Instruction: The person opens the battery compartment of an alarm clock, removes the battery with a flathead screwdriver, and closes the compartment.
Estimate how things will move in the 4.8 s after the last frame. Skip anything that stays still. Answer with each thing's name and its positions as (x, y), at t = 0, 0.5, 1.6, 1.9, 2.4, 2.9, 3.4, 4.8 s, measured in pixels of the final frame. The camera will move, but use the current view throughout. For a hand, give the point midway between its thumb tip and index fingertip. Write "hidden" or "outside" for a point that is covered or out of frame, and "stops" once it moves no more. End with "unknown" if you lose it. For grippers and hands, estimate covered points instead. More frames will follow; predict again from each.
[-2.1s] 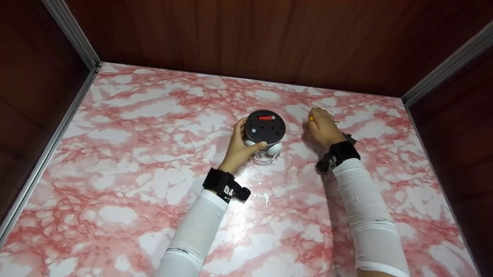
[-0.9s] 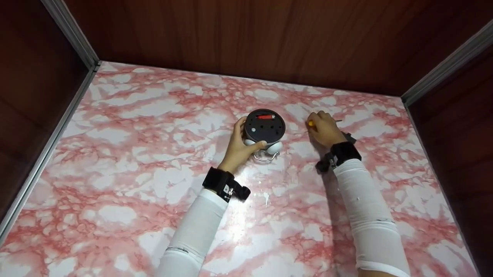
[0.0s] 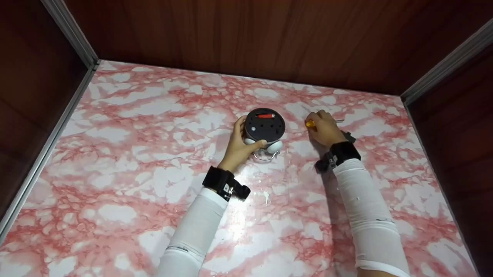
right hand: (311, 123) (311, 123) (296, 119) (288, 126) (279, 130) (280, 128) (282, 128) (285, 130)

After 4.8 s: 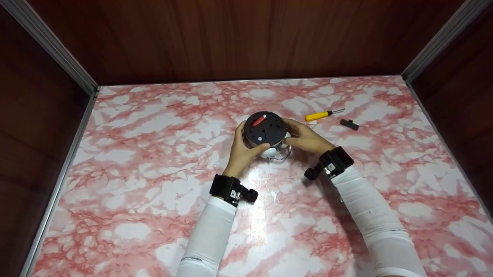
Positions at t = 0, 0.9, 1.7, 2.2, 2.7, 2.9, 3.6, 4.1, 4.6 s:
right hand: (284, 127) (276, 114) (260, 119) (259, 119) (258, 118) (258, 118) (259, 120) (264, 119) (266, 119)

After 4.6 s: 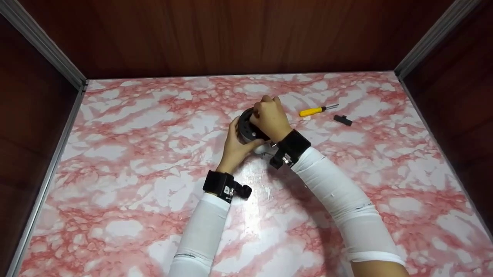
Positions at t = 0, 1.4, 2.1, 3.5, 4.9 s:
red battery: (257, 114) (287, 108) (303, 112) (315, 117) (313, 119)
right hand: (260, 114) (289, 109) (303, 112) (316, 116) (318, 121)

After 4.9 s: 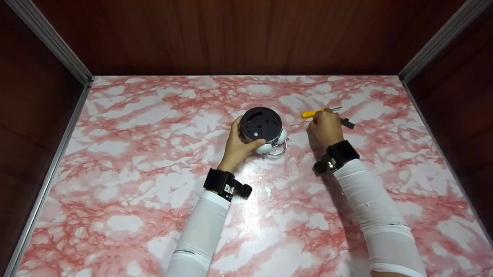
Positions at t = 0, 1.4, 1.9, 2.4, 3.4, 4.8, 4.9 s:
right hand: (320, 123) (318, 119) (319, 116) (330, 113) (341, 116) stops

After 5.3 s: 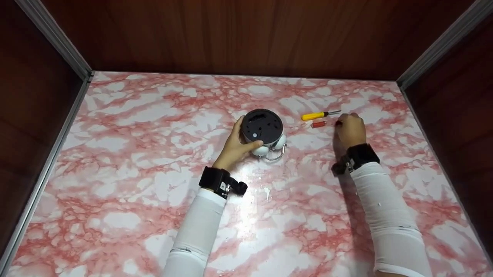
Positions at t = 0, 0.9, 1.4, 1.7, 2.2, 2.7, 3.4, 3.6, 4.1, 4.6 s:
black battery cover: (341, 125) (341, 125) (341, 125) (341, 125) (338, 119) (325, 114) (305, 109) (301, 109) (293, 110) (285, 109)
right hand: (342, 121) (342, 120) (342, 120) (342, 120) (335, 116) (326, 109) (307, 103) (304, 103) (295, 103) (287, 104)

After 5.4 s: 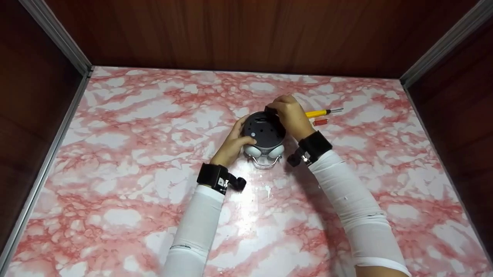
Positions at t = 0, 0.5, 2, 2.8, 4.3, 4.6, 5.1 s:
black battery cover: (272, 111) (266, 114) (263, 120) stops
right hand: (276, 104) (270, 107) (265, 113) (265, 114) (263, 120) (264, 122) (268, 125)

